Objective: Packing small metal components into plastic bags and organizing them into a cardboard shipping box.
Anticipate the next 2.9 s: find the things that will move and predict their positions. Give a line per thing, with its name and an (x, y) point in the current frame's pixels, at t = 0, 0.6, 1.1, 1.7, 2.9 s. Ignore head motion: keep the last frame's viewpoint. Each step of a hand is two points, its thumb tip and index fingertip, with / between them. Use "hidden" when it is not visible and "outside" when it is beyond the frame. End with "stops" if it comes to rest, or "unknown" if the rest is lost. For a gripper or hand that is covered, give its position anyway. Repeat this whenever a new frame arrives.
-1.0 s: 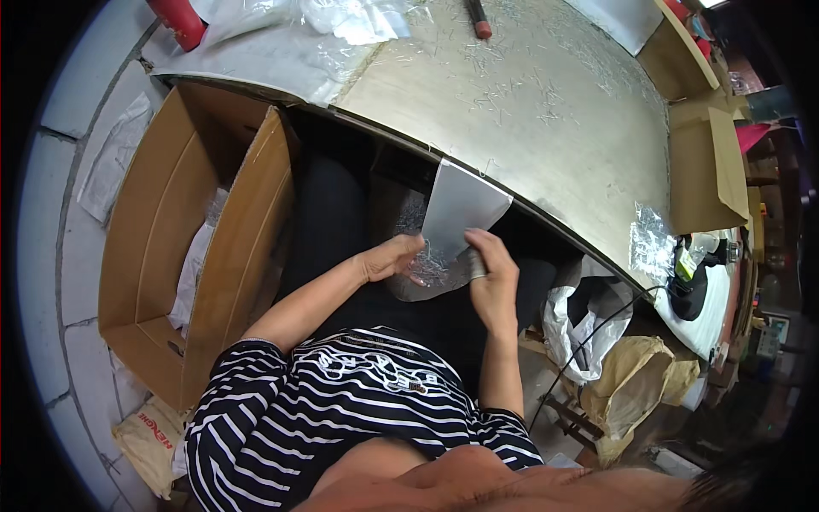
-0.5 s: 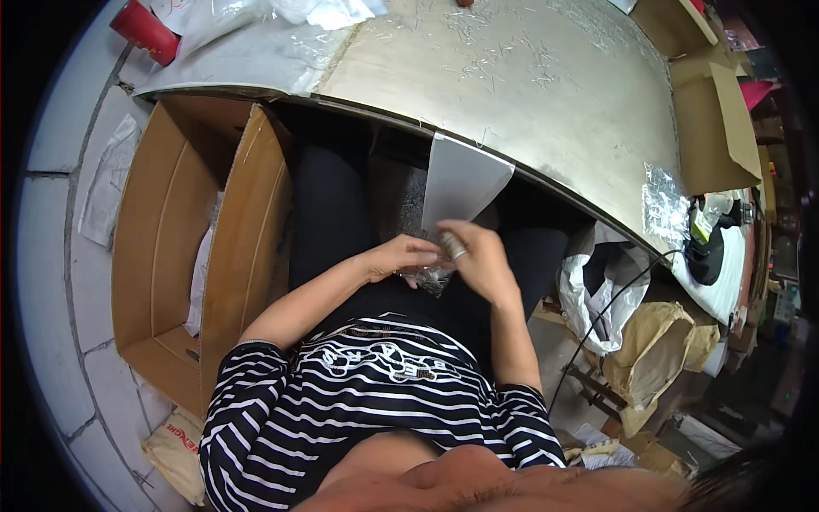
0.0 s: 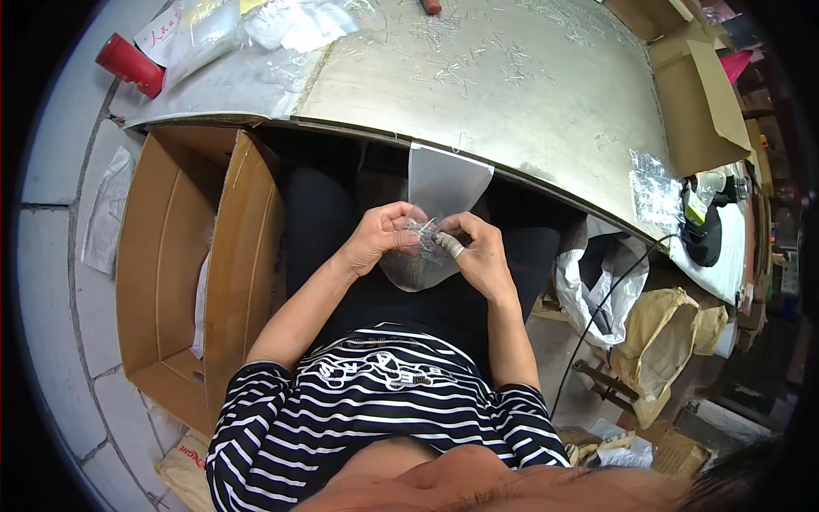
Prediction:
small clear plastic bag of metal pins: (424, 238) (461, 210) (501, 177) (394, 211) (436, 219)
left hand: (417, 230)/(422, 224) (393, 204)/(414, 202) (401, 206)/(433, 203) (378, 185)/(404, 183) (412, 193)/(434, 183)
right hand: (437, 241)/(440, 225) (490, 199)/(488, 192) (523, 164)/(523, 160) (434, 200)/(433, 196) (443, 214)/(450, 199)

